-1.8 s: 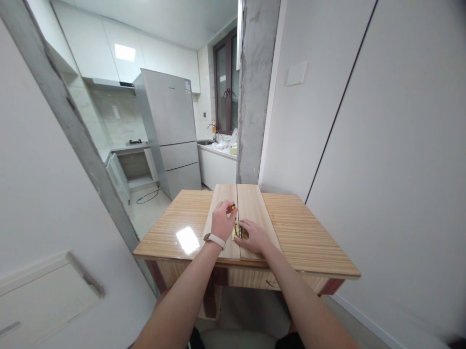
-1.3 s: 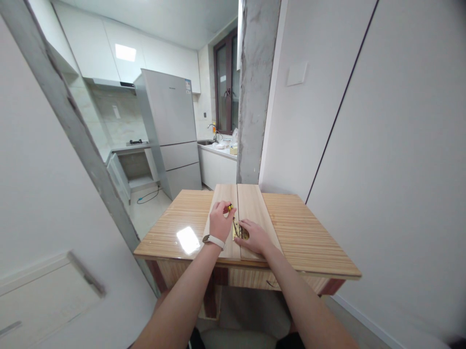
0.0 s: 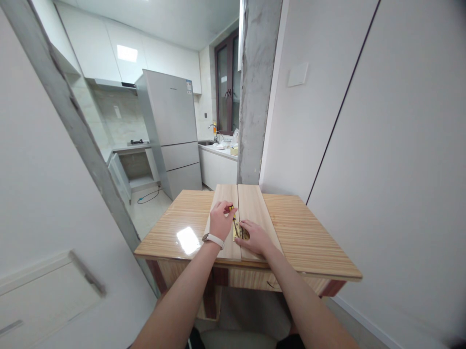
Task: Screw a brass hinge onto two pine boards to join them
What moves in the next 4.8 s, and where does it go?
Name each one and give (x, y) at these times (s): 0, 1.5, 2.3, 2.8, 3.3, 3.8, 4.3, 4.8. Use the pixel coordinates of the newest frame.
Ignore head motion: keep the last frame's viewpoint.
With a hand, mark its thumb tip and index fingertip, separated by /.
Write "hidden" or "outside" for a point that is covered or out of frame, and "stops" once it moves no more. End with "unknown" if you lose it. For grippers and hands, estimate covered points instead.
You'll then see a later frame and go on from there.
yellow and black screwdriver: (232, 212) (235, 211) (239, 212) (248, 208) (255, 210) (261, 210) stops
left hand: (236, 209)/(235, 207) (238, 209)/(237, 206) (223, 211)/(224, 207) (219, 220)/(224, 217) (221, 224)/(225, 223) (244, 227)/(247, 227) (246, 232)/(250, 232) (247, 232)/(250, 233)
right hand: (238, 240)/(238, 224) (237, 241)/(238, 224) (235, 214)/(233, 203) (244, 208)/(243, 197) (251, 210)/(250, 199) (258, 208)/(258, 199) stops

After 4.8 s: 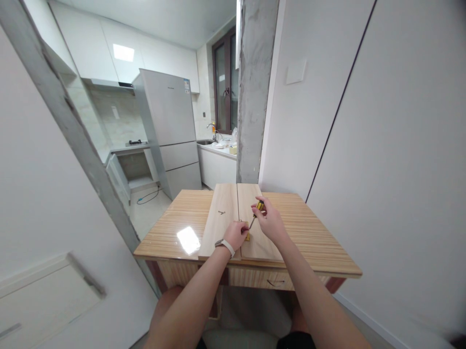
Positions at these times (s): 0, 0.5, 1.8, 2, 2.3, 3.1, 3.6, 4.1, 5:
yellow and black screwdriver: (258, 210) (256, 210) (251, 209) (250, 213) stops
left hand: (247, 231)/(250, 232) (248, 232)/(249, 234) (248, 231)/(248, 234) (251, 234)/(248, 229) (249, 246)/(243, 222) (250, 245)/(245, 226) stops
right hand: (255, 209)/(255, 199) (253, 210)/(252, 200) (249, 209)/(247, 203) (251, 207)/(246, 208) (252, 209)/(247, 210) stops

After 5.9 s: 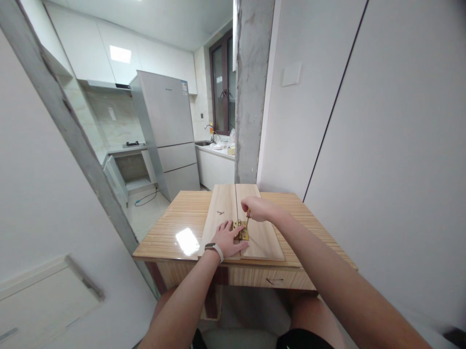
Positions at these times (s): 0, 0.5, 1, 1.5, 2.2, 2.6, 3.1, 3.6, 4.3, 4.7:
right hand: (250, 215)/(246, 213) (247, 213)/(247, 211) (250, 214)/(246, 211) (246, 213)/(242, 210) (248, 213)/(244, 208) (244, 212)/(244, 208) (248, 214)/(241, 208) (248, 212)/(245, 211) (247, 213)/(245, 211) (242, 208)/(247, 209)

